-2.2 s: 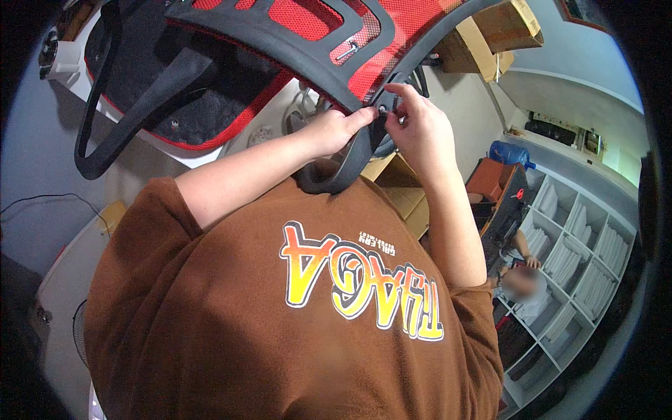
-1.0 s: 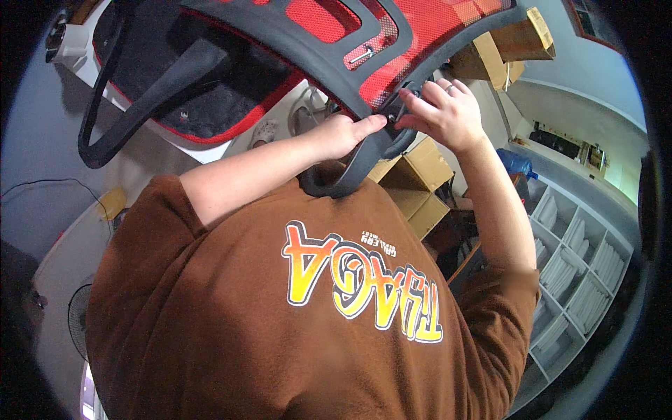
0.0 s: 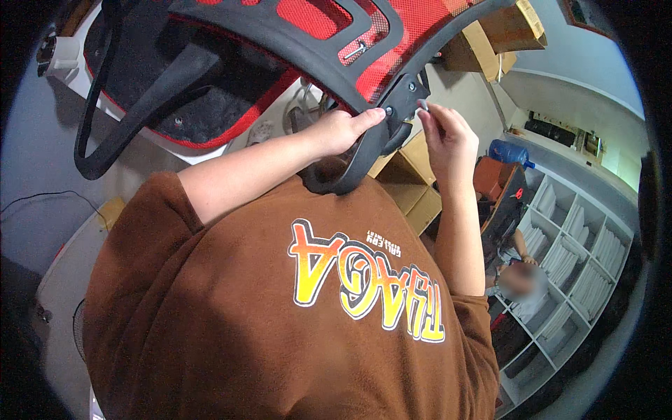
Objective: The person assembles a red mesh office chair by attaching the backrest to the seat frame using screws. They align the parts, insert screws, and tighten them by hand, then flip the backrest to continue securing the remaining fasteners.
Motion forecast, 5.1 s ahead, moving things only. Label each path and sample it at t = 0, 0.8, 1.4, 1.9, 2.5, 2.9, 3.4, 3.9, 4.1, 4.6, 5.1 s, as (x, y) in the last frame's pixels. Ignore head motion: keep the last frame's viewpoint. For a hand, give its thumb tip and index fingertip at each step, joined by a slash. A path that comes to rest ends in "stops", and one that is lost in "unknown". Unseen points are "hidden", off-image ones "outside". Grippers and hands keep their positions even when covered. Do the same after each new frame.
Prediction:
metal hex key: (423, 105) (395, 106) (393, 102) (399, 104) (389, 115) (392, 112) (395, 118) (384, 103) (382, 105) (397, 100) (399, 100)
left hand: (384, 111)/(377, 133) (380, 110)/(380, 119) (379, 112)/(373, 128) (380, 111)/(374, 129) (373, 111)/(371, 132) (375, 109)/(372, 127) (377, 112)/(369, 132) (378, 111)/(374, 124) stops
right hand: (420, 115)/(424, 108) (395, 118)/(392, 86) (398, 117)/(391, 80) (399, 114)/(409, 91) (384, 120)/(403, 133) (389, 115)/(403, 126) (397, 122)/(400, 111) (389, 120)/(386, 91) (400, 121)/(379, 87) (397, 113)/(392, 86) (396, 107)/(401, 89)

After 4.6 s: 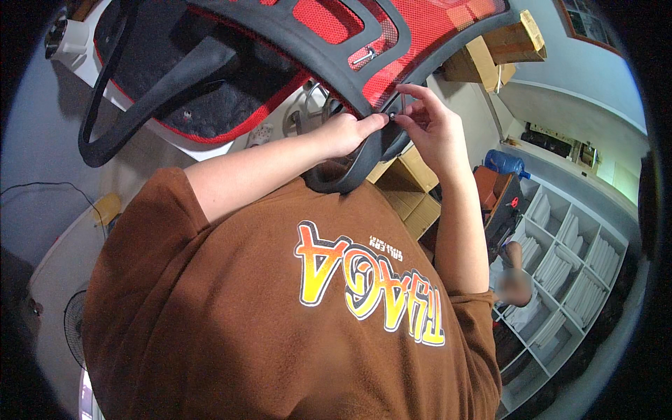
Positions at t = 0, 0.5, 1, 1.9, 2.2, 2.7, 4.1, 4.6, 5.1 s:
metal hex key: (402, 106) (404, 106) (403, 106) (398, 113) (394, 115) (395, 121) (400, 117) (403, 107) (393, 105)
right hand: (402, 118)/(398, 92) (401, 113)/(406, 96) (400, 111)/(405, 96) (412, 128)/(395, 114) (411, 122)/(399, 112) (393, 129)/(400, 130) (400, 119)/(407, 109) (399, 120)/(400, 92) (395, 117)/(391, 94)

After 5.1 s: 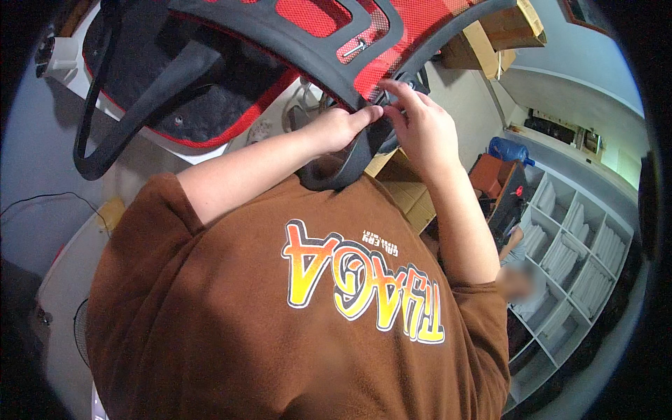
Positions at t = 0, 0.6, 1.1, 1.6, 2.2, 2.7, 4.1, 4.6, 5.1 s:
metal hex key: (386, 98) (381, 95) (391, 104) (392, 111) (391, 117) (387, 116) (396, 110) (392, 95) (394, 99)
right hand: (390, 110)/(385, 87) (401, 109)/(386, 101) (400, 113)/(398, 103) (391, 115)/(405, 114) (395, 127)/(405, 136) (386, 128)/(396, 135) (402, 104)/(406, 91) (391, 107)/(392, 84) (399, 111)/(389, 82)

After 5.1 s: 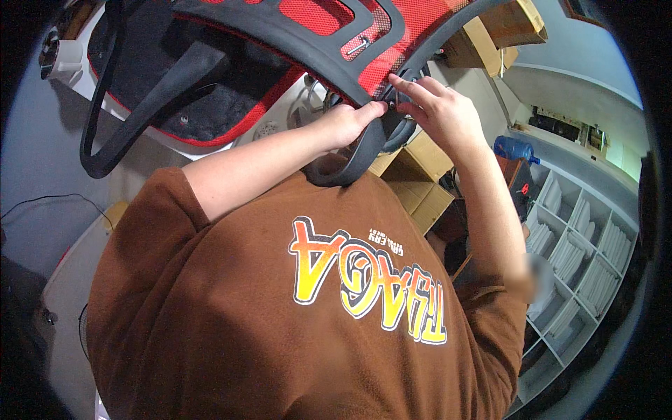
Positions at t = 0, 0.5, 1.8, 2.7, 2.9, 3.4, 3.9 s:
right hand: (401, 108)/(391, 79) (399, 111)/(416, 99) (397, 104)/(403, 78) (399, 104)/(391, 83) (397, 104)/(387, 89) (407, 111)/(386, 81) (399, 102)/(379, 85)

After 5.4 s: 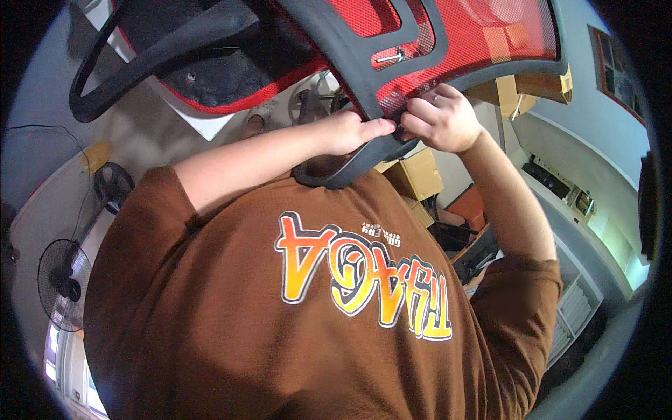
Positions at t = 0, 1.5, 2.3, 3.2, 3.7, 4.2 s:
left hand: (388, 127)/(380, 140) (393, 109)/(382, 130) stops
right hand: (408, 132)/(411, 121) (392, 124)/(410, 130) (413, 135)/(433, 139) (403, 138)/(424, 149) (396, 135)/(400, 156) (410, 127)/(420, 126)

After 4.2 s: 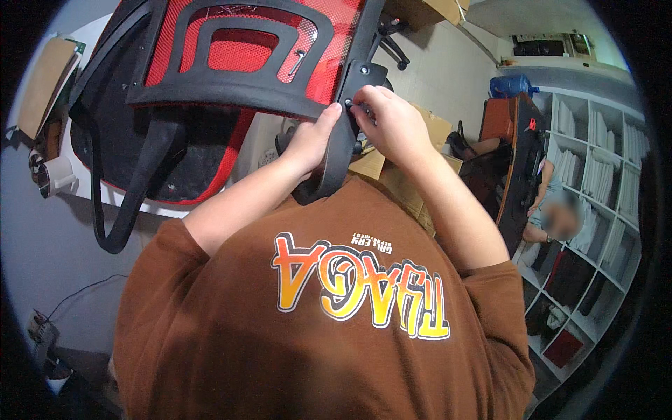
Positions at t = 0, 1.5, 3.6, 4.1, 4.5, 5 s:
red mesh chair backrest with black armrest: (281, 47) (282, 57) (283, 63) (282, 57) stops
metal hex key: (354, 104) (371, 60) (375, 89) (368, 87) (361, 90) (360, 89)
right hand: (353, 108)/(362, 99) (367, 70)/(362, 52) (382, 97)/(384, 87) (372, 102)/(375, 97) (364, 100)/(362, 98) (365, 96)/(369, 90)

